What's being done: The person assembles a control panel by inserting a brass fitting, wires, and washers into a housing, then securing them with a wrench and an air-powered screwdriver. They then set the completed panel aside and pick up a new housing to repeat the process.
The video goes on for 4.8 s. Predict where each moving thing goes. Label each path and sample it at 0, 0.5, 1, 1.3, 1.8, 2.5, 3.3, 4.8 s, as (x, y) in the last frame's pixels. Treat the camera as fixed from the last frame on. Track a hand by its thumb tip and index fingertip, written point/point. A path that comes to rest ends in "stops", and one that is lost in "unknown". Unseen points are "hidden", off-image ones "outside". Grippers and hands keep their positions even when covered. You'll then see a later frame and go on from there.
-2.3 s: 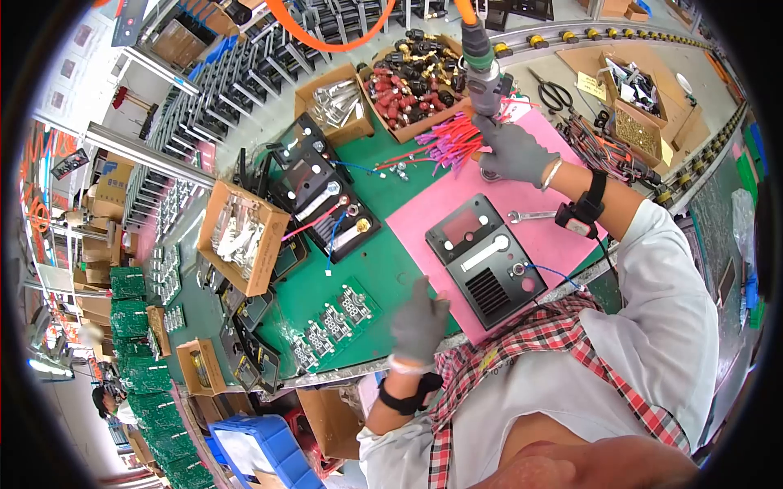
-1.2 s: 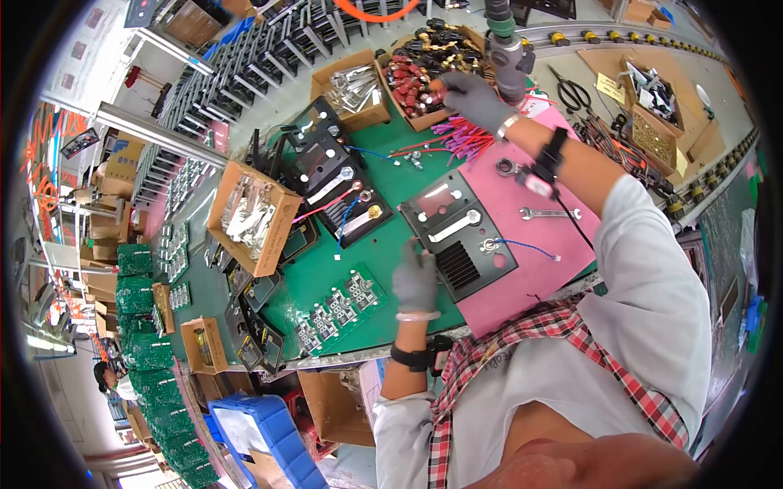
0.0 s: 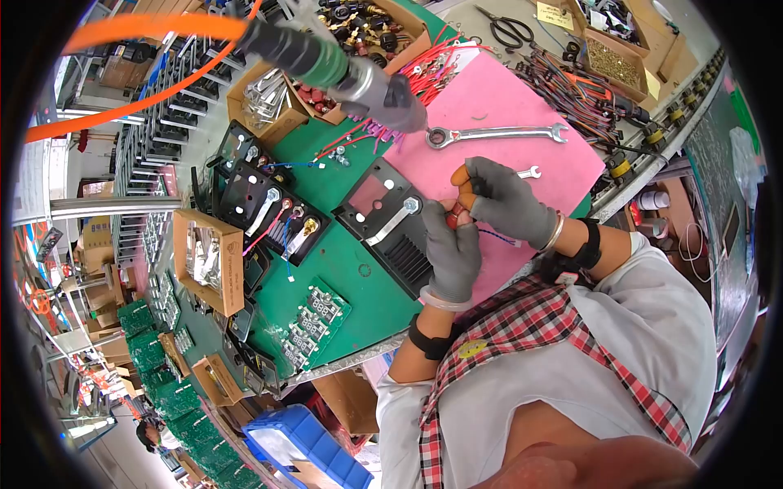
black control panel housing: (394, 226) (394, 226) (394, 226) (394, 226) (394, 226) (394, 226) (394, 226) (410, 252)
red terminal post: (454, 218) (455, 185) (468, 172) (467, 170) (469, 171) (451, 197) (430, 224) hidden
red insulating washer: hidden hidden hidden hidden hidden hidden (468, 189) (493, 162)
left hand: (462, 212)/(453, 202) (452, 178)/(463, 186) (466, 171)/(469, 175) (462, 169)/(466, 176) (465, 169)/(469, 179) (442, 194)/(455, 199) (422, 222)/(433, 224) (420, 263)/(436, 254)
right hand: (467, 202)/(457, 186) (472, 176)/(463, 144) (477, 165)/(471, 138) (479, 161)/(471, 146) (482, 172)/(471, 169) (465, 193)/(453, 189) (477, 184)/(469, 175) (458, 243)/(446, 232)

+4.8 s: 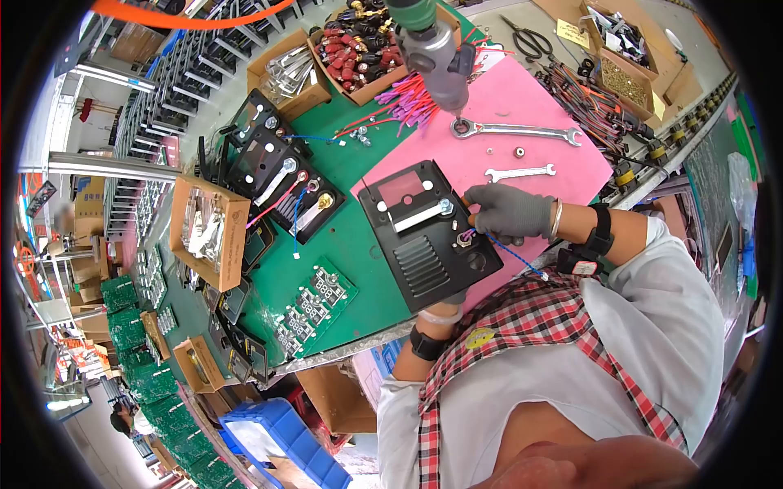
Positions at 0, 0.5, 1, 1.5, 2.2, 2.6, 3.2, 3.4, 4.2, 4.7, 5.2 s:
black control panel housing: (428, 235) (423, 233) (421, 232) (421, 234) (421, 234) (415, 232) (413, 225) (413, 226) (424, 222) stops
left hand: (436, 248)/(453, 239) (427, 246)/(444, 235) (427, 242)/(446, 229) (433, 246)/(450, 230) (440, 239)/(453, 232) (427, 245)/(445, 227) (436, 279)/(433, 240) (441, 278)/(435, 243) (456, 279)/(444, 252) (447, 279)/(447, 246) (456, 277)/(455, 261)
right hand: (481, 226)/(466, 216) (533, 157)/(522, 149) (461, 219)/(446, 214) (460, 229)/(448, 227) (449, 230)/(443, 228) (445, 222)/(444, 215) (446, 227)/(442, 221) (449, 226)/(445, 219) (459, 228)/(453, 221) (463, 231)/(457, 224) (463, 226)/(461, 218)

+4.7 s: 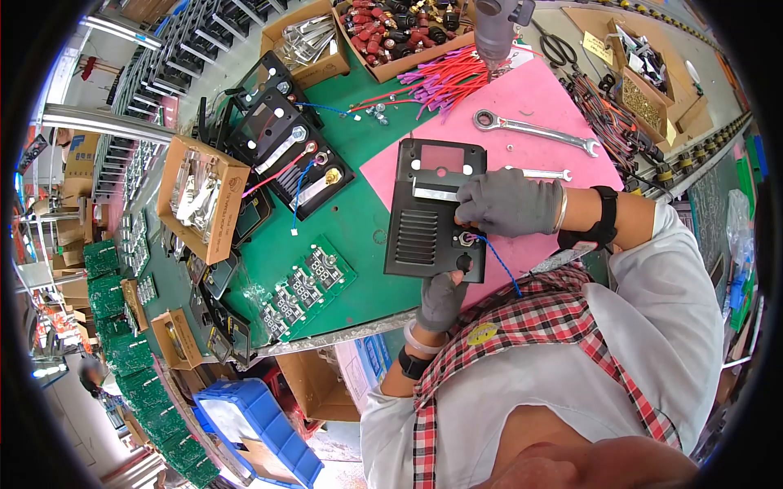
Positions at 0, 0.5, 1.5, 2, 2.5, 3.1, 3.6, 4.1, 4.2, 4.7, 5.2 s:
small metal nut: (509, 148) (509, 148) (481, 202) hidden hidden hidden hidden (466, 220) stops
left hand: (456, 272)/(457, 238) (464, 271)/(464, 255) (458, 274)/(463, 247) (454, 272)/(461, 242) (454, 272)/(461, 244) (456, 271)/(462, 249) (461, 273)/(464, 256) (468, 270)/(468, 266) (468, 270)/(469, 266) (466, 271)/(463, 263) (447, 291)/(444, 244)
right hand: (478, 224)/(472, 217) (477, 220)/(477, 212) (494, 206)/(492, 200) (478, 222)/(475, 214) (472, 224)/(477, 207) (470, 223)/(478, 207) (469, 223)/(470, 208) (474, 221)/(471, 208) (474, 220)/(470, 207) (474, 221)/(470, 209) (537, 178)/(534, 163)

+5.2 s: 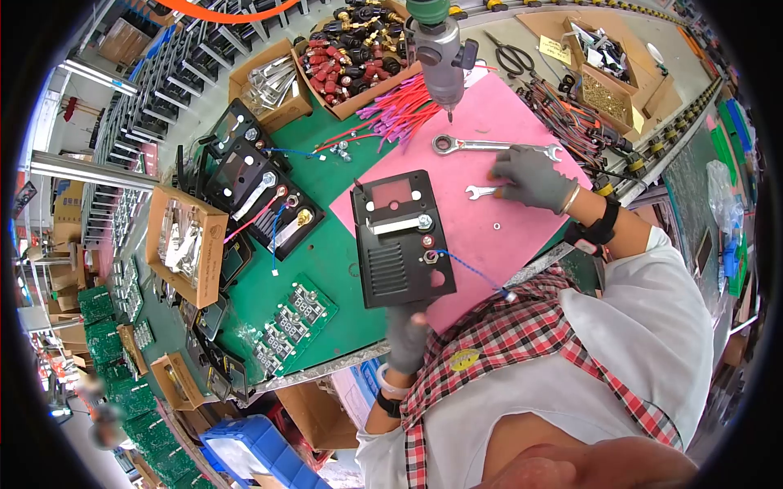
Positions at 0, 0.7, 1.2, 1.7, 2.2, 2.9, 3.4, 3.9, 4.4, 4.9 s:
black control panel housing: (403, 238) (409, 223) (409, 222) (408, 224) (409, 222) (407, 222) (428, 236) (442, 236) stops
red terminal post: (428, 241) (438, 223) (440, 224) (440, 226) (440, 223) (437, 223) (454, 234) (470, 235) stops
small open-end wrench: (499, 191) (466, 209) (448, 208) (465, 224) (456, 209) (463, 211) (501, 186) (507, 193) stops
red wire with ring terminal: hidden hidden hidden hidden hidden hidden hidden hidden (515, 85) (497, 249)
small metal nut: (428, 241) (439, 224) (439, 225) (441, 225) (441, 223) (439, 224) (456, 234) (470, 235) stops
red insulating washer: (428, 242) (438, 224) hidden hidden hidden hidden (454, 236) (470, 235) stops
left hand: (416, 316)/(412, 271) (395, 267)/(387, 255) (393, 262)/(388, 245) (397, 269)/(391, 251) (401, 264)/(393, 245) (399, 261)/(392, 240) (415, 273)/(410, 251) (424, 279)/(420, 271) (429, 265)/(425, 251) (497, 260)/(496, 250)
right hand: (499, 193)/(494, 179) (475, 209)/(475, 198) (459, 199)/(456, 199) (470, 224)/(471, 220) (462, 210)/(462, 201) (466, 214)/(460, 207) (495, 194)/(497, 188) (475, 78)/(468, 76) (518, 94)/(517, 99) (514, 254)/(499, 252)

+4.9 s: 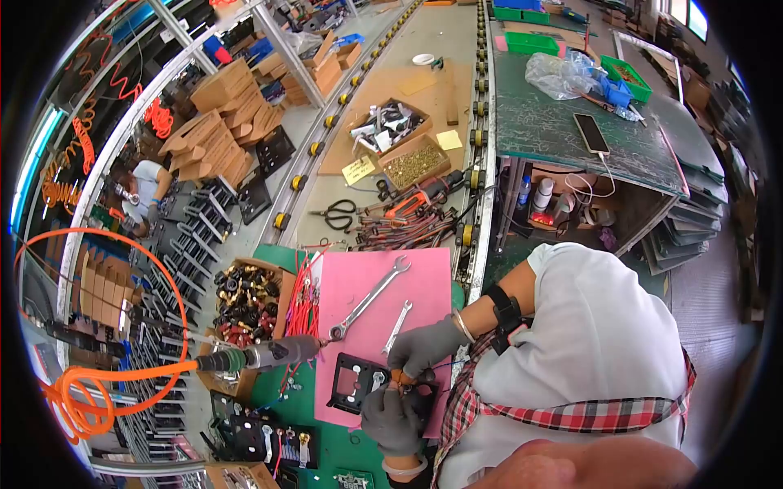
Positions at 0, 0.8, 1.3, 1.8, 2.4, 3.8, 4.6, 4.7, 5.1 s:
red wire with ring terminal: (394, 386) (369, 420) (376, 420) stops
small metal nut: (409, 348) (405, 348) (397, 345) (390, 381) hidden (391, 383) stops
left hand: (399, 393)/(392, 389) (379, 404)/(376, 401) (389, 397)/(385, 395) stops
right hand: (408, 379)/(402, 383) (413, 350)/(405, 348) (406, 348)/(399, 346) (396, 380)/(389, 378) (397, 378)/(389, 371) (397, 381)/(386, 379) (401, 380)/(389, 377) (401, 381)/(389, 377) (391, 360)/(379, 355)

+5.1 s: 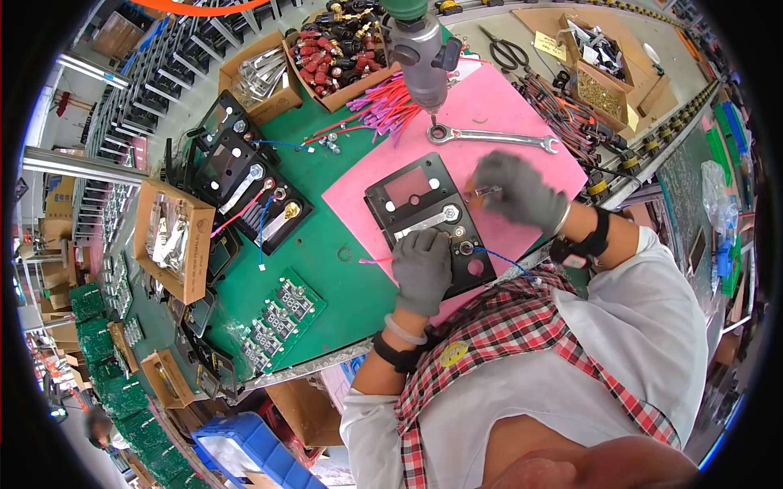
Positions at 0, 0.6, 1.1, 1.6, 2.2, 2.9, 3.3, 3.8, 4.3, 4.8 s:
small open-end wrench: (493, 191) (499, 204) hidden hidden (466, 229) (471, 227) (474, 226) (469, 219) stops
right hand: (481, 210)/(477, 195) (500, 212)/(486, 193) (474, 211)/(469, 207) (471, 218)/(459, 213) (475, 232)/(467, 221) (473, 216)/(471, 211) (475, 233)/(484, 224) (478, 212)/(480, 204) (471, 215)/(471, 203) (476, 212)/(478, 202)

